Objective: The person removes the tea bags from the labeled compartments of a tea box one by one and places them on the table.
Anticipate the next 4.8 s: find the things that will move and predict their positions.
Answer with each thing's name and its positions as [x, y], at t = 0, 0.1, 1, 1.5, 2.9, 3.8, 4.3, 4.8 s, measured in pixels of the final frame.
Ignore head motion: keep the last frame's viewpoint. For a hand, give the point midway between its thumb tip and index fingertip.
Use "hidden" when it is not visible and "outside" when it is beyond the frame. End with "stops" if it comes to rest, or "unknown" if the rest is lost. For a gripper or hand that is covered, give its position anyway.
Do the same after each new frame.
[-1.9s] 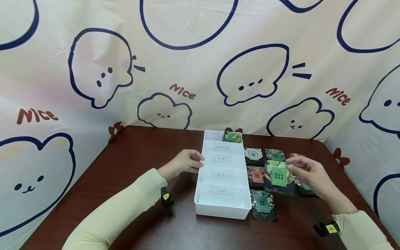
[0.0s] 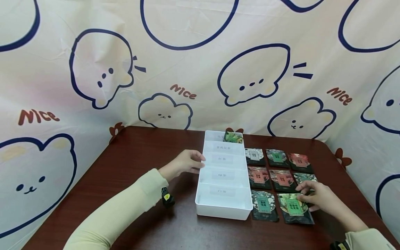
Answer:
right hand: [291, 194] [291, 195] [290, 195] [291, 196] [265, 131] [238, 136] [236, 139] [235, 138]

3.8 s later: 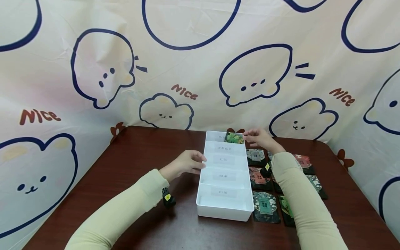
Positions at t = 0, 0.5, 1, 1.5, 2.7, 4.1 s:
light green tea bag packet: [235, 138] [234, 139] [233, 140] [240, 126] [304, 175] [330, 215]
right hand: [239, 136] [237, 140] [236, 139] [245, 118] [309, 161] [328, 199]

